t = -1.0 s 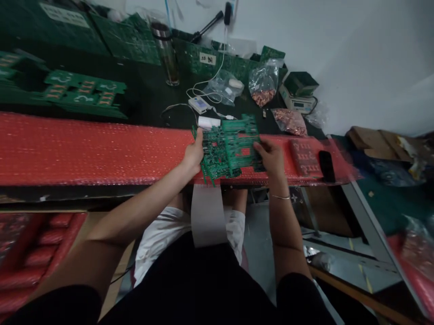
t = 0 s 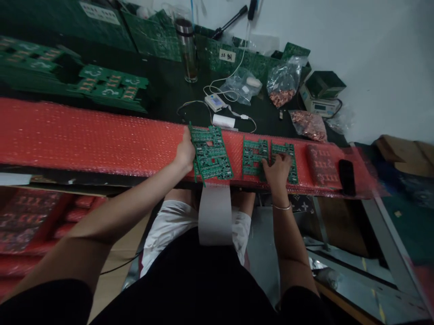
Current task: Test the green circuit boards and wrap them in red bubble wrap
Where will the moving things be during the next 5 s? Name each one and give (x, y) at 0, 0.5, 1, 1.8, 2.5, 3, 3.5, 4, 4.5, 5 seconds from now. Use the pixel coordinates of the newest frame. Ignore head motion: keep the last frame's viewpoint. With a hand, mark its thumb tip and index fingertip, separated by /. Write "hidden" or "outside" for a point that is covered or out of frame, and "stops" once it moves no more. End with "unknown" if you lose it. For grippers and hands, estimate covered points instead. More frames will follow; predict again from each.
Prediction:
green circuit board: (212, 153) (225, 151) (224, 156) (228, 156) stops
green circuit board: hidden hidden hidden (103, 82) (133, 123) (153, 149) (167, 153) (162, 149) stops
test probe cable: (193, 102) (193, 102) (193, 102) (193, 102) (193, 102) (193, 102) (193, 102) (190, 105) (248, 116) (291, 131)
right hand: (263, 154)/(269, 154) (233, 149)/(235, 150) (212, 164)/(220, 149) (195, 171)/(199, 154) (154, 169)/(155, 158) (147, 206)/(144, 197) (196, 178)/(202, 161) (195, 172)/(197, 161) (243, 116)/(237, 119) (337, 118)/(333, 123)

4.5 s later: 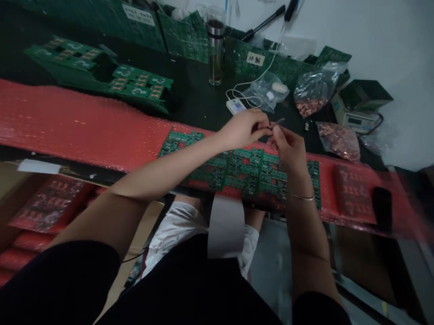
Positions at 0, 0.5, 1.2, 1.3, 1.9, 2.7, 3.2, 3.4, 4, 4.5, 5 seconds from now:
test probe cable: (271, 125) (317, 145) (304, 137) (303, 136) (301, 140) (302, 137) (303, 134) (303, 133) (302, 133) (305, 135) (309, 142)
left hand: (268, 128)/(262, 130) (246, 152)/(243, 145) (289, 195)/(295, 183) (277, 186)/(281, 174) (229, 208)/(229, 207) (242, 207)/(243, 209) (309, 165)/(310, 168) (309, 165)/(309, 168) (311, 165)/(309, 162) (307, 179)/(309, 169) (301, 177)/(306, 162)
right hand: (271, 130)/(263, 131) (386, 141)/(378, 146) (315, 155)/(314, 159) (313, 156)/(314, 161) (313, 159)/(314, 156) (313, 158)/(315, 161) (323, 155)/(321, 159) (331, 152)/(325, 158) (332, 153)/(324, 158) (335, 166)/(329, 171) (316, 185)/(316, 188)

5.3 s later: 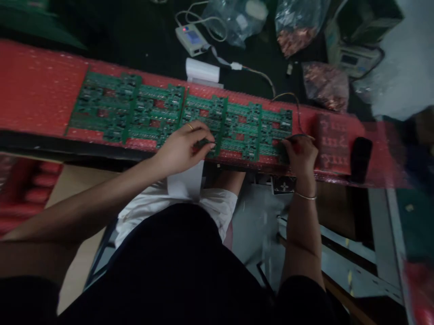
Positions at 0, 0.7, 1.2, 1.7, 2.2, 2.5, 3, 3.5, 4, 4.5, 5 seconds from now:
test probe cable: (288, 94) (287, 95) (291, 93) (294, 94) (295, 94) (282, 82) (275, 82) (267, 84) stops
left hand: (213, 145)/(216, 143) (198, 169)/(200, 172) (278, 157)/(278, 161) (283, 153)/(281, 156) (279, 161)/(281, 159) (276, 173)/(284, 161) (182, 161)/(186, 154) (180, 180)/(182, 163) (172, 173)/(175, 162) (173, 166)/(175, 164) (174, 173)/(181, 161)
right hand: (284, 141)/(286, 144) (284, 141)/(288, 145) (304, 131)/(302, 137) (303, 130)/(300, 138) (306, 130)/(301, 135) (284, 137)/(282, 133) (276, 138)/(272, 136) (275, 139)/(275, 135) (274, 139)/(275, 135) (274, 140)/(274, 136) (279, 139)/(280, 136)

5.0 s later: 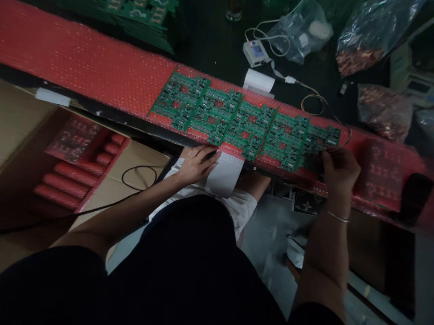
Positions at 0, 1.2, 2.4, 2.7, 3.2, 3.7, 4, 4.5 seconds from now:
test probe cable: (322, 102) (322, 105) (333, 102) (330, 104) (330, 104) (326, 105) (331, 102) (317, 101)
left hand: (214, 164)/(222, 156) (213, 156)/(214, 158) (306, 131)/(308, 135) (308, 133)/(309, 137) (310, 136)/(309, 138) (301, 140)/(307, 145) (284, 152)/(294, 130) (259, 170)/(270, 130)
right hand: (324, 155)/(325, 152) (328, 155)/(330, 153) (320, 151)/(316, 150) (317, 151)/(316, 151) (317, 150)/(317, 152) (316, 151)/(316, 151) (329, 140)/(328, 142) (305, 113)/(305, 116)

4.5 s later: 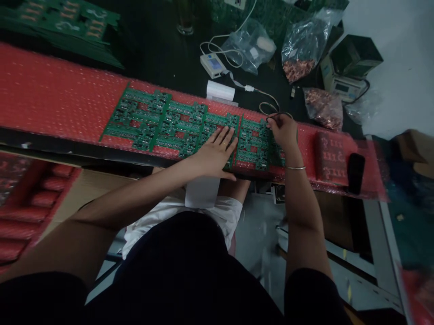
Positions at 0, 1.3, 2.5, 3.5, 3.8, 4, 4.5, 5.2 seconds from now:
left hand: (237, 177)/(240, 137) (194, 175)/(198, 176) (260, 128)/(260, 130) (238, 141)/(252, 134) (207, 169)/(214, 167) (203, 179)/(207, 177) (196, 176)/(200, 178) (257, 161)/(259, 164)
right hand: (267, 118)/(268, 120) (269, 123)/(268, 121) (272, 115)/(270, 118) (263, 149)/(263, 153) (261, 150)/(262, 153) (262, 151)/(262, 153) (262, 151)/(263, 152) (271, 148)/(269, 148)

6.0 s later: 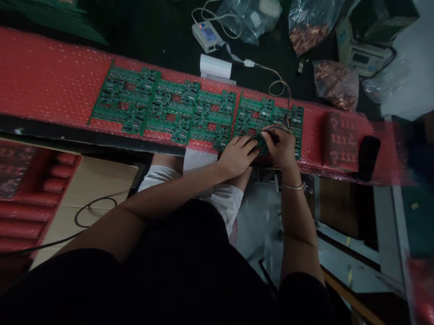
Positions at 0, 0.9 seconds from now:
left hand: (255, 155)/(258, 151) (196, 163)/(199, 160)

